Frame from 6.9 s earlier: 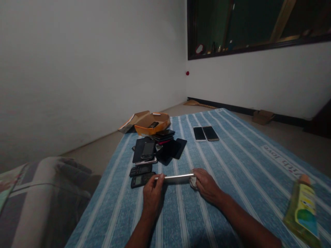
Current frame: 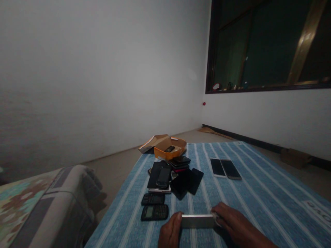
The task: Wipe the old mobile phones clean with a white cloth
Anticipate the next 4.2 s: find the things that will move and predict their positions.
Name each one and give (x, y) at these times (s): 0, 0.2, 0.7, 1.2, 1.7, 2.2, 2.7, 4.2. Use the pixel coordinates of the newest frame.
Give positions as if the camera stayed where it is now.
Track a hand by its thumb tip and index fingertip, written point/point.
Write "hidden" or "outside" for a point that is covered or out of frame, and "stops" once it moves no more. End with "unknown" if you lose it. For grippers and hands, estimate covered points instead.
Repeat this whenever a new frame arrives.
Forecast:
white and silver smartphone: (199, 220) (198, 220) (209, 221) (199, 221) (200, 220) (200, 220) (200, 221) hidden
white cloth: (216, 220) (212, 221) (209, 221) (207, 221) (218, 217) (221, 219) (221, 216) (171, 211)
left hand: (179, 218)/(185, 215) (179, 215)/(185, 217) (180, 215)/(187, 214) (180, 214)/(187, 218) (181, 212)/(186, 219) (181, 212)/(186, 224) (180, 211)/(186, 223) unknown
right hand: (219, 220)/(213, 224) (216, 221)/(211, 226) (189, 221)/(183, 222) (210, 220)/(205, 224) (216, 214)/(211, 219) (218, 216)/(212, 214) (220, 218)/(213, 216) (181, 218)/(176, 220)

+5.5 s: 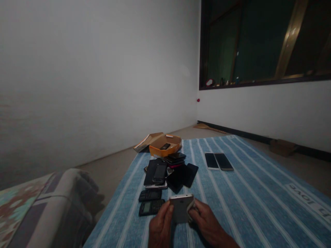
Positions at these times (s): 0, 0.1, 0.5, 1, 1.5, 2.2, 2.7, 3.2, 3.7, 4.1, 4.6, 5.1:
white and silver smartphone: (181, 209) (182, 209) (183, 207) (180, 212) (178, 213) (190, 212) (190, 212) (192, 211) (200, 210) (181, 211) (187, 211) (203, 211)
white cloth: (191, 211) (192, 211) (196, 203) (190, 206) (184, 210) (202, 207) (199, 204) (180, 210) hidden hidden hidden hidden
left hand: (172, 207)/(175, 203) (173, 207)/(176, 203) (176, 209)/(180, 206) (174, 209)/(176, 203) (174, 207)/(178, 208) (174, 205)/(178, 210) (175, 205)/(178, 211) (175, 205)/(178, 210) (173, 206)/(177, 209) (172, 206)/(176, 208) (172, 204)/(177, 206) (172, 205)/(177, 205)
right hand: (188, 210)/(184, 213) (188, 211)/(183, 213) (198, 209)/(198, 215) unknown

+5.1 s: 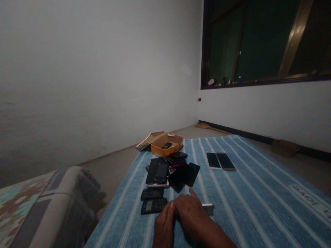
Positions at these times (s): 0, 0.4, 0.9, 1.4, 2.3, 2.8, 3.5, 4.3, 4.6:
white and silver smartphone: (205, 209) (189, 210) (193, 209) (194, 209) (193, 209) (192, 210) (186, 209) hidden hidden
white cloth: hidden hidden hidden (214, 205) (201, 204) (206, 204) (191, 206) (173, 204) (172, 204)
right hand: (181, 210)/(174, 210) (199, 209)/(193, 212) (207, 207)/(204, 213) (213, 194)/(210, 203) (203, 200)/(201, 207) (205, 210)/(204, 210) (191, 211)/(192, 208) (172, 212)/(174, 205) (170, 214)/(172, 205)

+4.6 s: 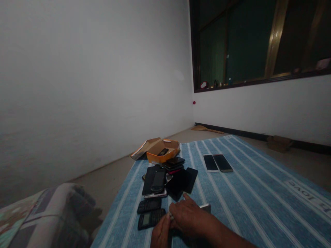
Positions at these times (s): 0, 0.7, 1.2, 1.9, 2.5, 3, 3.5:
white and silver smartphone: hidden (188, 216) (192, 213) (195, 215) (201, 223) (204, 220) (197, 221)
white cloth: (171, 216) (195, 209) (215, 207) (215, 210) hidden hidden (225, 234)
right hand: (169, 227)/(171, 216) (198, 214)/(196, 212) (214, 206)/(218, 213) (211, 213)/(213, 216) (215, 226)/(217, 233) (221, 232)/(216, 237) (217, 242)/(218, 240)

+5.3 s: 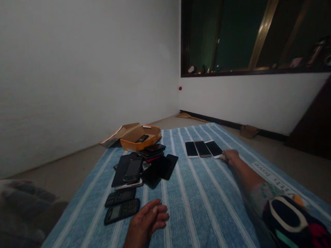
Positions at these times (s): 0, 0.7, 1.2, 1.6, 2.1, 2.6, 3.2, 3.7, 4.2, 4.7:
white cloth: hidden hidden (215, 149) (190, 202) (193, 210) (193, 211) (202, 191) (208, 190) (208, 191) (208, 186)
large black smartphone: (156, 172) (156, 172) (156, 172) (156, 172) (156, 172) (157, 173) (181, 183) (186, 189) (187, 197) (189, 205)

